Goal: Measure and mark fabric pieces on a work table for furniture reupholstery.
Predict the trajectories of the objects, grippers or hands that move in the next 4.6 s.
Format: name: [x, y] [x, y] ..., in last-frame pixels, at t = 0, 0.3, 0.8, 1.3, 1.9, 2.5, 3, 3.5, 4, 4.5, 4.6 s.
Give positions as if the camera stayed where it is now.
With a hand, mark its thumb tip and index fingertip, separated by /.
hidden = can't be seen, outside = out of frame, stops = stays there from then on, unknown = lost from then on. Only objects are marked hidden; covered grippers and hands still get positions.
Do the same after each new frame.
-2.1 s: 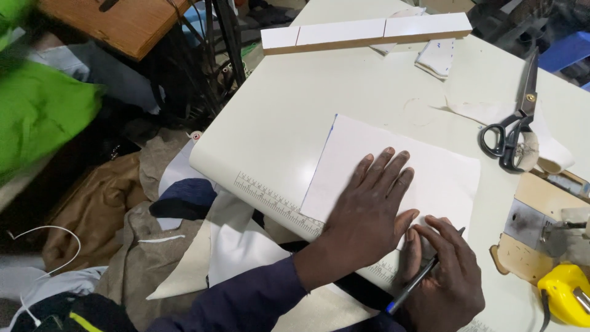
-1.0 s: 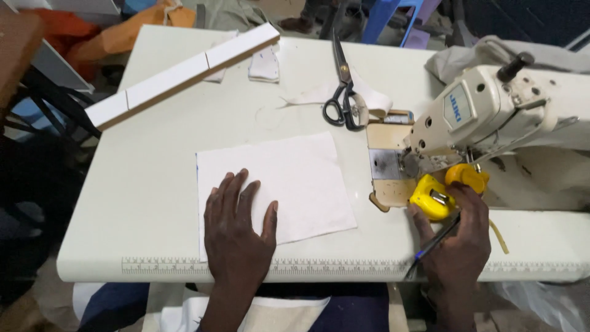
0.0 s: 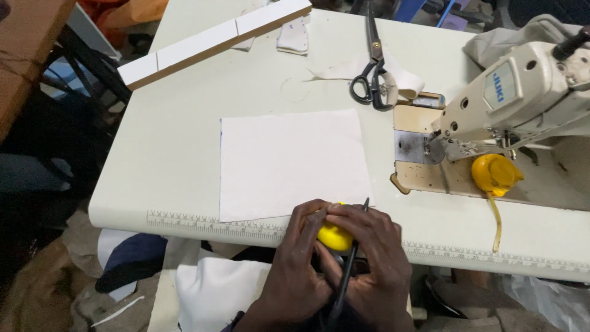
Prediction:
yellow retractable tape measure with black lock: [336, 232] [295, 227] [301, 257] [293, 257] [183, 212] [206, 216] [197, 215] [197, 235] [197, 232] [198, 226] [200, 222]
black pen with blue end: [349, 263] [378, 267] [370, 271] [382, 272] [411, 238] [402, 233] [404, 166] [377, 115] [369, 119] [363, 119] [361, 119]
left hand: [326, 254]/[337, 208] [316, 242]/[302, 208] [312, 277]/[312, 233] [330, 276]/[307, 238] [204, 211]/[195, 193] [216, 213]/[221, 196] [214, 207]/[211, 191] [215, 225]/[215, 202] [218, 221]/[215, 205] [211, 213]/[210, 194] [211, 212]/[209, 189]
right hand: [319, 240]/[330, 220] [338, 241]/[343, 218] [323, 252]/[321, 234] [329, 248]/[334, 238] [383, 193]/[386, 187] [372, 192]/[374, 188] [364, 131]/[368, 129] [351, 92]/[352, 91] [349, 94]/[349, 95] [341, 94]/[341, 92] [341, 95]/[339, 92]

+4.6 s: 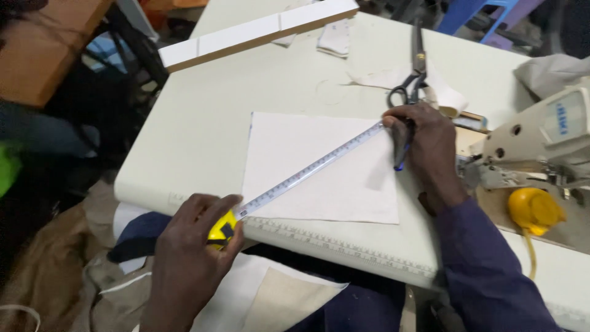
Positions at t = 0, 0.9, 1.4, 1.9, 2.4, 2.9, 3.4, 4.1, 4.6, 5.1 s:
yellow retractable tape measure with black lock: [222, 229] [213, 225] [216, 220] [200, 212] [195, 206] [194, 211] [193, 210] [195, 208] [199, 207] [202, 211]
black pen with blue end: [405, 146] [399, 139] [393, 142] [388, 141] [388, 143] [419, 138] [410, 140] [406, 138] [399, 135] [399, 137]
left hand: [236, 224]/[239, 201] [228, 221]/[230, 207] [227, 220]/[228, 200] [209, 214]/[212, 200] [200, 202]/[201, 193] [209, 202]/[209, 200] [210, 202]/[210, 201] [210, 199]/[211, 201] [213, 201]/[212, 203] [212, 205]/[212, 206]
right hand: [387, 117]/[385, 113] [381, 115]/[382, 110] [374, 113]/[374, 109] [375, 111]/[371, 107] [378, 112]/[375, 109] [385, 107]/[386, 108] [380, 112]/[381, 111] [382, 111]/[378, 111] stops

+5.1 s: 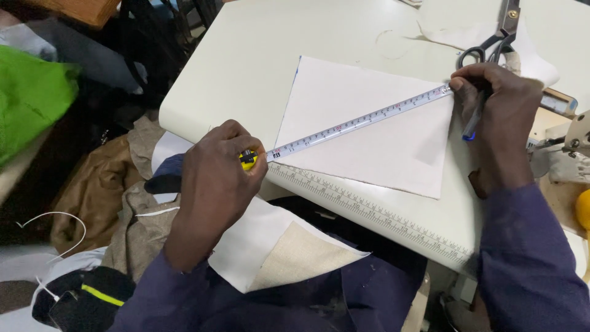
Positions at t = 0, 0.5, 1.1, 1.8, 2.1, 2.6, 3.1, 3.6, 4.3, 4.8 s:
yellow retractable tape measure with black lock: [248, 159] [245, 87] [290, 18] [291, 23] [293, 23] [294, 26] [294, 35] [298, 36] [280, 36] [282, 33]
black pen with blue end: [477, 113] [506, 129] [482, 213] [470, 225] [470, 226] [473, 231] [489, 234] [339, 194] [356, 188] [474, 223]
white rectangular fabric piece: [367, 124] [367, 124] [367, 124] [367, 124] [367, 124] [367, 124] [367, 124] [360, 125] [360, 124] [358, 113]
left hand: [261, 153]/[260, 154] [260, 87]/[259, 90] [296, 35]/[297, 38] [293, 42]/[296, 41] [292, 45]/[298, 39] [300, 49]/[304, 42] [304, 48]/[303, 48] [307, 51]/[308, 47] [295, 49]/[299, 41] [296, 43]/[298, 39]
right hand: [458, 79]/[455, 75] [480, 85]/[474, 87] [445, 158]/[446, 162] [436, 166]/[438, 172] [435, 168]/[439, 176] [435, 177]/[439, 186] [455, 180]/[462, 184] [326, 160]/[328, 147] [334, 162]/[336, 152] [464, 176]/[468, 168]

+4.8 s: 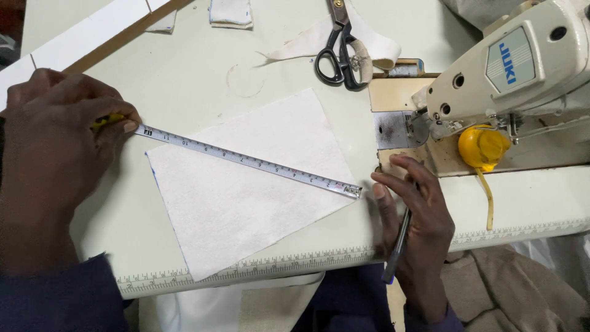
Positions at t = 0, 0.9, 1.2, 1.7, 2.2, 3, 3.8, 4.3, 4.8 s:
yellow retractable tape measure with black lock: [109, 121] [119, 121] [115, 119] [100, 118] [100, 119] [102, 128] [96, 126] [105, 116] [102, 114]
black pen with blue end: [402, 235] [390, 233] [382, 230] [389, 202] [375, 216] [367, 212] [363, 208] [379, 211] [282, 148]
left hand: [136, 122]/[135, 117] [146, 125]/[141, 119] [141, 121]/[135, 121] [122, 130]/[121, 134] [133, 128]/[131, 133] [130, 127]/[132, 125] [126, 123]/[129, 121] [122, 119]/[127, 117] [118, 117]/[124, 115]
right hand: [373, 190]/[373, 180] [364, 189]/[364, 185] [354, 180]/[359, 175] [359, 175]/[361, 171] [349, 170]/[352, 170] [340, 175]/[346, 172] [338, 170]/[342, 168] [349, 169]/[347, 154] [236, 156]/[233, 154]

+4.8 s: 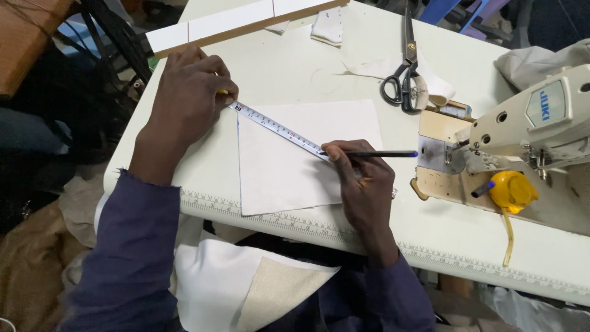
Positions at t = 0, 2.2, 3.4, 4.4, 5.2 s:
black pen with blue end: [369, 154] [370, 151] [355, 149] [355, 149] [374, 151]
right hand: [330, 149]/[324, 149] [346, 153]/[343, 148] [325, 152]/[321, 151] [326, 152]/[322, 151] [341, 148]/[338, 145]

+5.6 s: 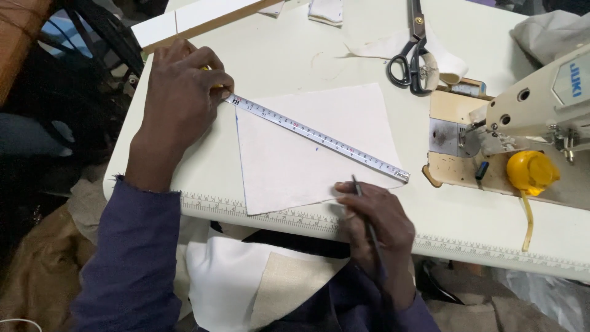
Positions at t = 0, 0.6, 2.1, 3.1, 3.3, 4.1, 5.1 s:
yellow retractable tape measure with black lock: [212, 81] [165, 132] [199, 175] [203, 178] [203, 179] [205, 185] [187, 107]
black pen with blue end: [370, 229] [346, 222] [406, 104] [402, 110] [401, 110] [398, 111] [446, 141]
left hand: [225, 89]/[230, 92] [172, 131]/[176, 122] [208, 171]/[213, 167] [211, 174]/[216, 171] [212, 175]/[217, 171] [216, 180]/[219, 175] [200, 105]/[202, 103]
right hand: [346, 206]/[340, 198] [333, 210]/[327, 188] [399, 101]/[390, 90] [396, 106]/[393, 93] [394, 106]/[391, 94] [393, 106]/[387, 93] [419, 119]/[433, 112]

